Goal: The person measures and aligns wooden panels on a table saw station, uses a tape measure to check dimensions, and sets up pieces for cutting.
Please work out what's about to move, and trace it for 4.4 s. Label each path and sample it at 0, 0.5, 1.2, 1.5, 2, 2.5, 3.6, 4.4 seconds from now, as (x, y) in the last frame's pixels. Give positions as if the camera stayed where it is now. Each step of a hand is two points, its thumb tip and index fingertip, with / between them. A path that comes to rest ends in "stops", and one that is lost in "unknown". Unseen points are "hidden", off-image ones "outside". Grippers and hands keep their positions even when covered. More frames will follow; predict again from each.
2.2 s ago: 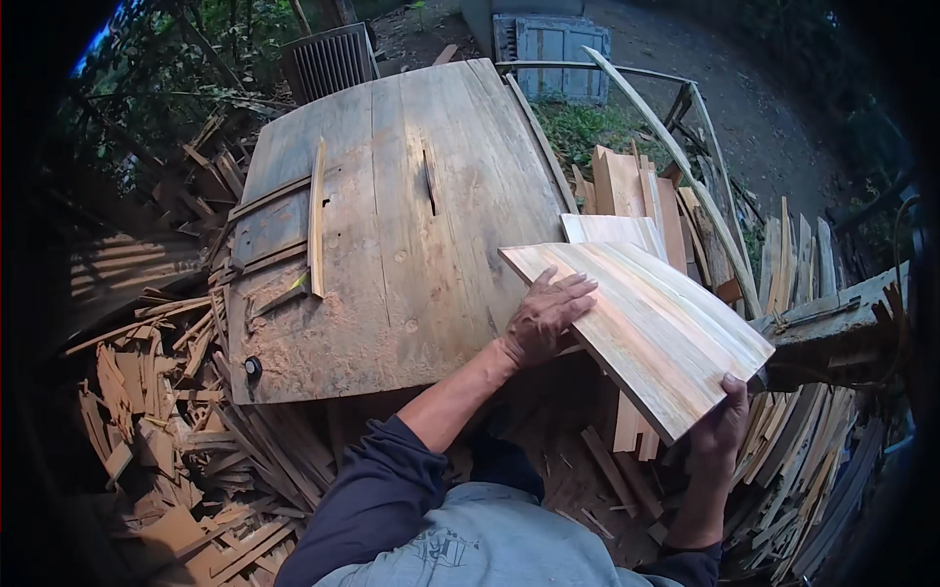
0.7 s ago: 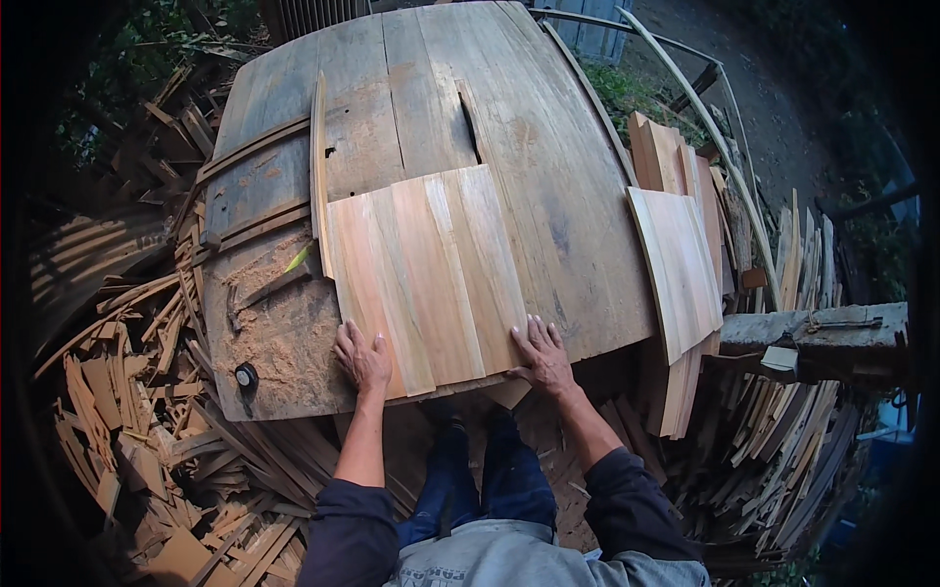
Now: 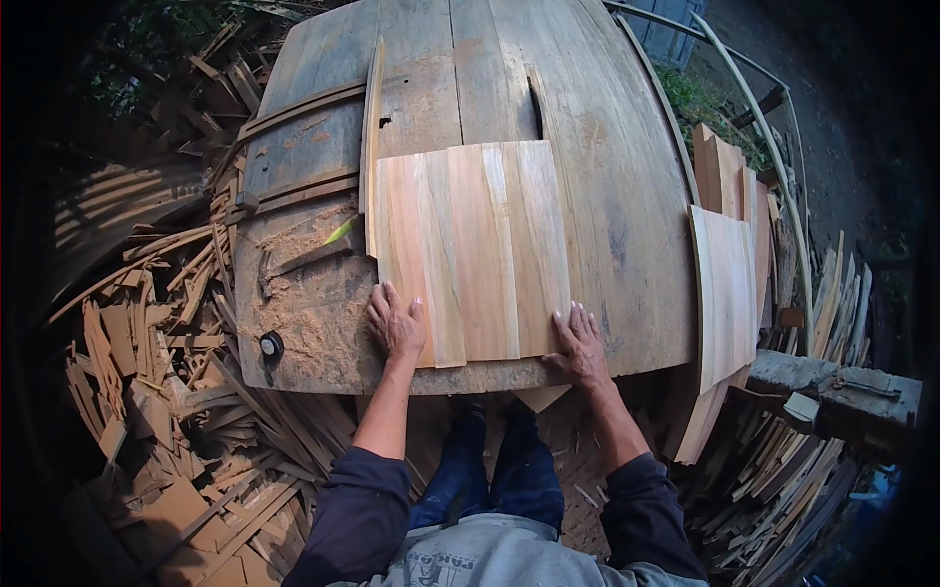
striped glued wooden panel: (470, 249) (468, 241) (467, 228) (465, 214) (474, 194) (475, 172) (472, 124) hidden
left hand: (416, 303)/(384, 284) (413, 294)/(383, 275) (518, 350)/(517, 297) (516, 326)/(515, 276) (508, 298)/(508, 248) (506, 276)/(503, 226) (502, 215)/(494, 168) unknown

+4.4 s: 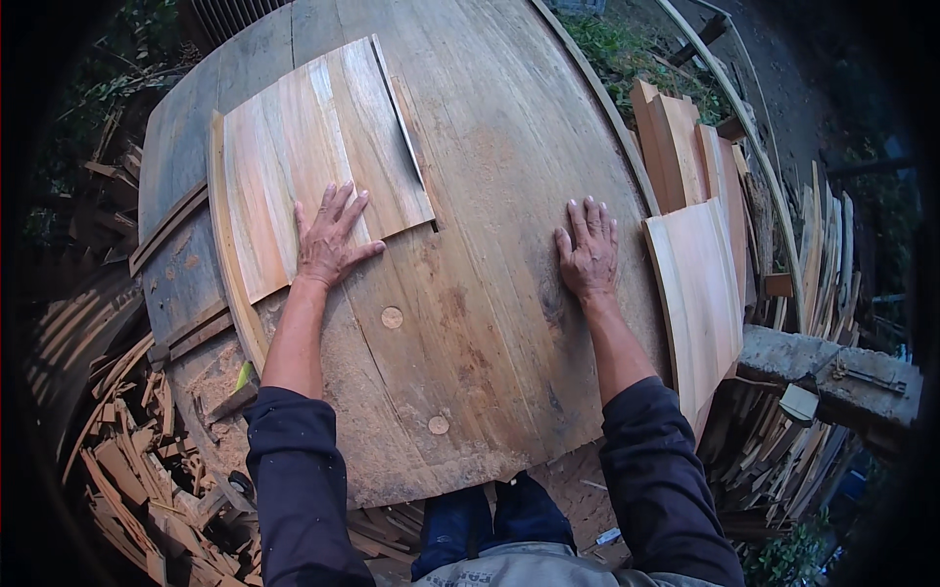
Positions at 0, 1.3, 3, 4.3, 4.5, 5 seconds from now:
striped glued wooden panel: hidden (306, 100) (316, 55) (220, 99) (190, 151) (166, 299)
thin wooden offcut strip: hidden (397, 100) (442, 58) stops
right hand: (561, 232)/(574, 203) (562, 245)/(575, 212) (557, 255)/(573, 220) (564, 247)/(575, 213) (570, 240)/(582, 206) (563, 225)/(580, 195)

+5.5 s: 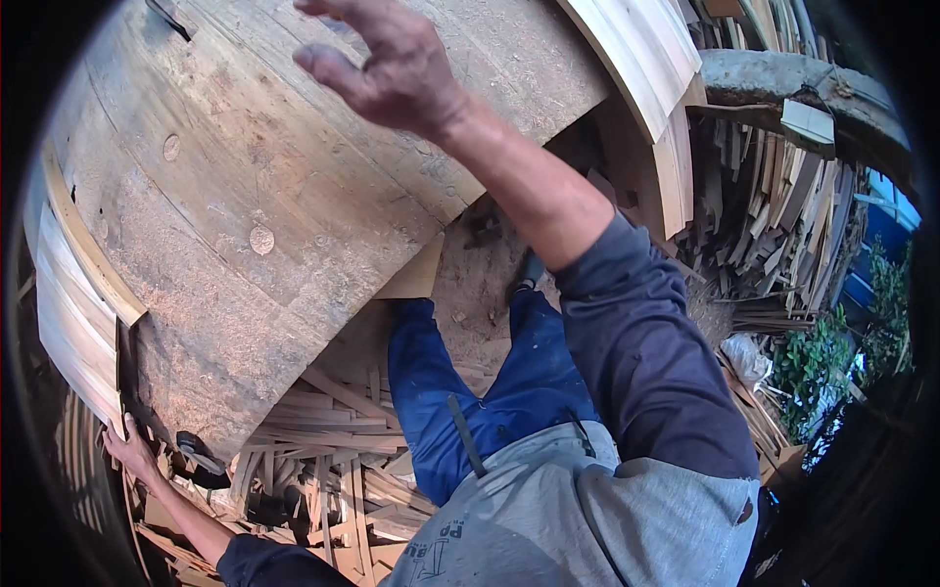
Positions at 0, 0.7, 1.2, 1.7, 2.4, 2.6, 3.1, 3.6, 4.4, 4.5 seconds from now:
dusty block-shaped piece with round knob: hidden (467, 220) (485, 239) (524, 242) (536, 206) (462, 196) (447, 159) (426, 175) hidden hidden
dark metal cylinder: hidden hidden hidden hidden (441, 245) (461, 319) hidden hidden (479, 245) (483, 223)
left hand: (123, 418)/(104, 420) (348, 321)/(284, 280) (330, 314)/(271, 279) (470, 214)/(444, 189) (452, 254)/(425, 236) (472, 324)/(445, 309) (472, 364)/(451, 343) (480, 356)/(457, 335) (478, 266)/(465, 236) (477, 251)/(455, 218)
right hand: (319, 70)/(312, 17) (469, 240)/(479, 216) (493, 237)/(496, 224) (544, 217)/(526, 220) (551, 195)/(542, 193) (467, 195)/(461, 178) (431, 177)/(470, 135) (429, 196)/(436, 171) (491, 249)/(468, 222) (490, 227)/(471, 203)

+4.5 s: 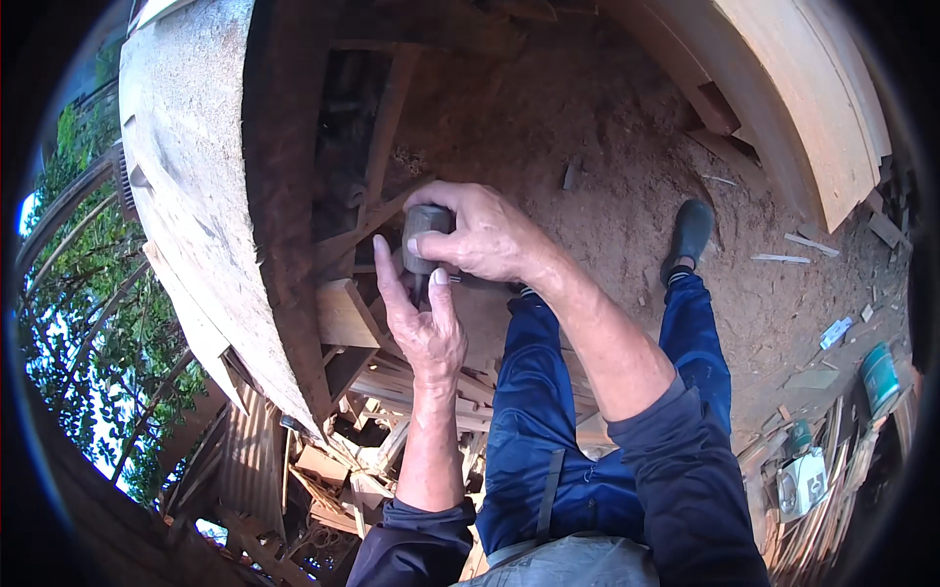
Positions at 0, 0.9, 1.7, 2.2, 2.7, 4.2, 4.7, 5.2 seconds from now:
pale pinkish glued wooden panel: (159, 9) (159, 9) (159, 9) (159, 9) hidden (240, 328) (231, 329) (219, 321)
dark metal cylinder: (427, 238) (343, 153) (329, 143) hidden hidden hidden hidden hidden
left hand: (438, 277)/(381, 244) (524, 427)/(518, 402) (524, 433)/(517, 413) (538, 416)/(532, 394) (536, 413)/(529, 387) (309, 387)/(312, 384) (320, 381)/(318, 375) (364, 385)/(291, 336)
right hand: (420, 247)/(416, 209) (344, 172)/(365, 126) (317, 169)/(315, 139) (466, 94)/outside outside (311, 236)/(327, 195) (305, 267)/(284, 201) (374, 286)/(289, 245)

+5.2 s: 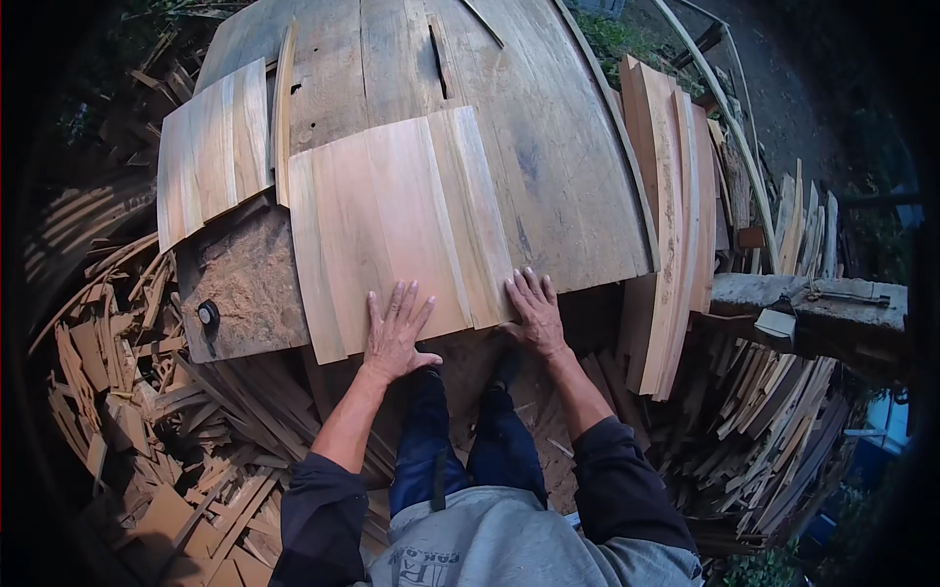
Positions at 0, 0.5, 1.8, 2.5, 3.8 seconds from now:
pale pinkish glued wooden panel: (399, 227) (406, 208) (391, 209) (384, 189) (387, 175)
left hand: (436, 361)/(429, 297) (423, 323)/(413, 267) (360, 289)/(316, 283) (345, 267)/(304, 261) (442, 273)/(440, 223)
right hand: (505, 327)/(511, 281) (501, 307)/(499, 263) (515, 289)/(515, 245) (505, 273)/(504, 229) (496, 260)/(496, 216)

